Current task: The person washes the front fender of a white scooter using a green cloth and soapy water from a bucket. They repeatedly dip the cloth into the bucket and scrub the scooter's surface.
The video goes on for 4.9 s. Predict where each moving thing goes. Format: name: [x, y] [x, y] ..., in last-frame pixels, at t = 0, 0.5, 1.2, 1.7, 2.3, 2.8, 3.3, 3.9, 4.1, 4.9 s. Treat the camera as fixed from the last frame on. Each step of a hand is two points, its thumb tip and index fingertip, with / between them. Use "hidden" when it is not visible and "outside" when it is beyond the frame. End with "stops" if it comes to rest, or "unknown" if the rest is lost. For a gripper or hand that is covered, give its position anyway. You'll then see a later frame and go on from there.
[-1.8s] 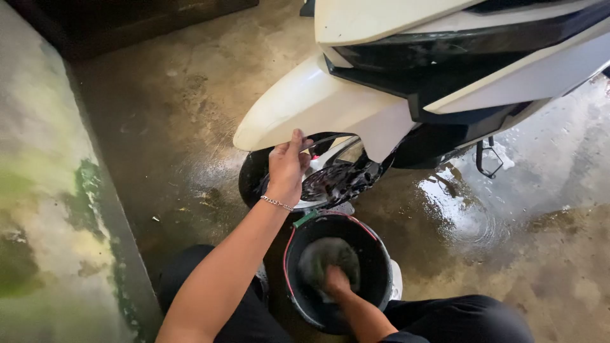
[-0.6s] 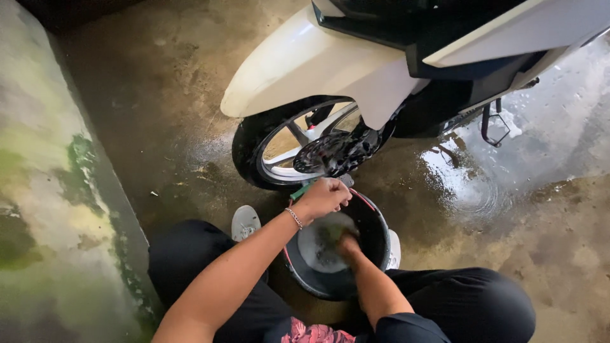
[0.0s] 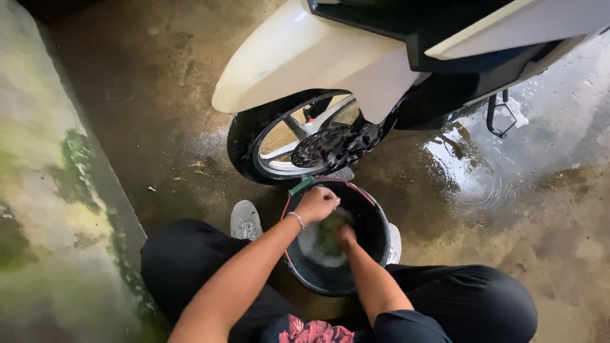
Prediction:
green cloth: [331, 232] [331, 240] [335, 232] [388, 115] [306, 33] [366, 56] [394, 70] [288, 57] [332, 52] [301, 64]
left hand: [334, 202]/[336, 207] [319, 221]/[321, 220] [329, 220]/[327, 215] [364, 138]/[369, 119] [298, 58]/[293, 47] [312, 64]/[289, 29] [289, 56]/[272, 33] [260, 58]/[258, 58] [296, 63]/[276, 35] [268, 56]/[263, 62]
right hand: [330, 234]/[336, 233] [329, 235]/[337, 235] [330, 213]/[338, 210] [381, 125]/[383, 110] [299, 59]/[306, 28] [345, 49]/[359, 45] [381, 55]/[383, 67] [267, 69]/[267, 64] [328, 66]/[327, 59] [284, 84]/[279, 69]

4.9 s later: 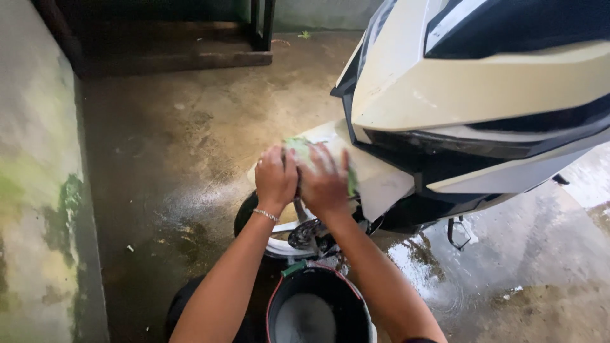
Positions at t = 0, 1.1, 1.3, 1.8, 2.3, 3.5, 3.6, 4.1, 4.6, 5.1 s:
green cloth: [316, 162] [380, 177] [393, 185] [342, 142] [385, 186] [396, 186] [393, 186] [295, 169] [339, 150] [289, 165]
left hand: [293, 152]/[287, 154] [312, 160]/[300, 143] [311, 161]/[301, 143] [308, 159]/[301, 144] [306, 161]/[300, 147] [297, 150]/[286, 145] [295, 149]/[287, 146] [254, 142]/[264, 145] [275, 161]/[279, 157] [260, 181]/[262, 175]
right hand: [299, 174]/[298, 162] [365, 177]/[381, 165] [378, 168]/[384, 173] [328, 141]/[335, 134] [367, 191]/[389, 181] [386, 170]/[390, 170] [372, 161]/[379, 166] [269, 171]/[271, 168] [323, 148]/[328, 141] [269, 172]/[262, 166]

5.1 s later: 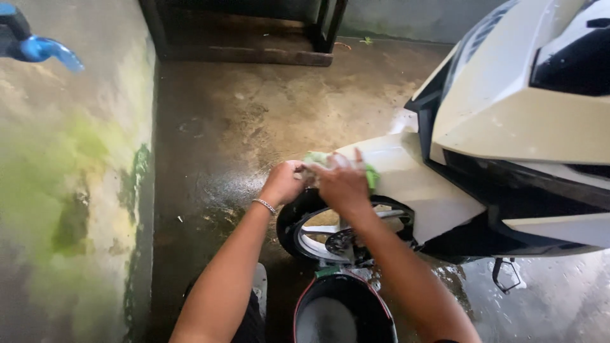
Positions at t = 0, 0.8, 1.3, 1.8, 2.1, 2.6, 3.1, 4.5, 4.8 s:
green cloth: [341, 169] [345, 164] [346, 164] [392, 150] [411, 143] [354, 162] [424, 204] [408, 207] [408, 226]
left hand: [309, 181]/[311, 175] [303, 174]/[307, 167] [313, 175]/[315, 172] [323, 166]/[316, 162] [328, 168]/[320, 162] [327, 161]/[323, 159] [358, 163]/[337, 147] [363, 187]/[381, 167] [364, 192]/[382, 172]
right hand: [321, 173]/[314, 165] [328, 170]/[327, 165] [318, 170]/[319, 158] [389, 156]/[394, 141] [417, 156]/[416, 160] [332, 164]/[336, 159] [407, 182]/[413, 196] [396, 214]/[417, 207] [410, 215]/[437, 215]

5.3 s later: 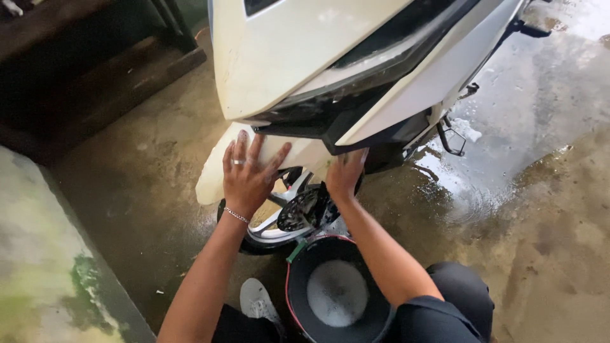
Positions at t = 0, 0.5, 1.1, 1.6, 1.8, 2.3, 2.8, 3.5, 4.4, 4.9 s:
green cloth: hidden hidden [325, 158] [328, 151] [344, 165] [346, 165] [346, 162] [346, 158] [321, 149] [266, 144]
left hand: [282, 162]/[291, 146] [287, 161]/[294, 144] [283, 160]/[295, 144] [281, 156]/[293, 141] [279, 157]/[294, 140] [281, 160]/[295, 142] [280, 162]/[294, 142] [279, 158]/[292, 140] [278, 160]/[286, 137] [253, 178]/[224, 136]
right hand: [343, 144]/[364, 130] [345, 153]/[355, 142] [315, 164]/[334, 149] [318, 149]/[343, 131] [327, 174]/[349, 166] [347, 152]/[357, 141] [352, 135]/[362, 121] [346, 145]/[361, 133] [291, 147]/[308, 150] [272, 147]/[266, 131]

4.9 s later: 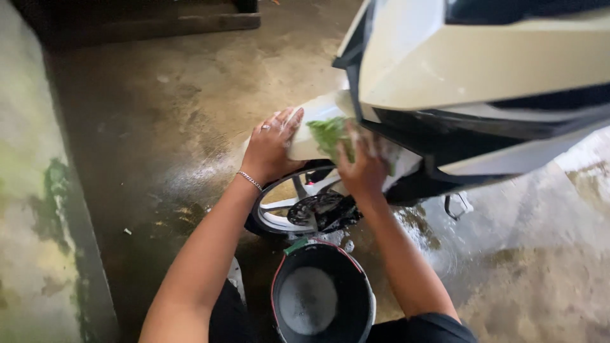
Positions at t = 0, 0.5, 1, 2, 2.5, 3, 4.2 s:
green cloth: [339, 138] [317, 136] [307, 132] [338, 135] [320, 146] [310, 146] [330, 143]
left hand: [304, 162]/[305, 111] [299, 161]/[280, 116] [297, 162]/[284, 127] [306, 193]/[285, 148] [314, 186]/[287, 144] [311, 191]/[288, 154] [311, 151]/[314, 142]
right hand: [342, 144]/[349, 126] [305, 140]/[302, 138] [282, 136]/[291, 134] [331, 142]/[326, 141] [317, 155]/[326, 148] [301, 164]/[308, 146] [334, 160]/[332, 146]

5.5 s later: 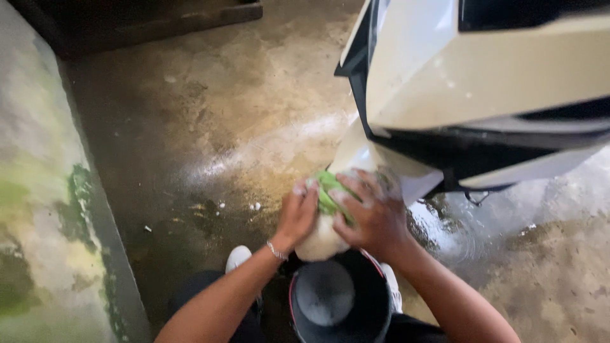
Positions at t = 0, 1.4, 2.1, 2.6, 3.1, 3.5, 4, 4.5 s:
green cloth: [337, 193] [339, 197] [343, 193] [357, 193] [373, 184] [382, 178] [372, 175] [373, 181]
left hand: [317, 183]/[326, 195] [332, 189]/[340, 167] [348, 220]/[348, 199] [358, 200]/[356, 155] [378, 189]/[377, 144] [397, 174]/[386, 141] [374, 181]/[359, 137] [360, 201]/[369, 180]
right hand: [340, 211]/[341, 202] [345, 216]/[329, 186] [348, 221]/[354, 217] [357, 206]/[355, 176] [374, 195]/[378, 164] [381, 189]/[396, 157] [382, 190]/[375, 163] [399, 181]/[399, 179]

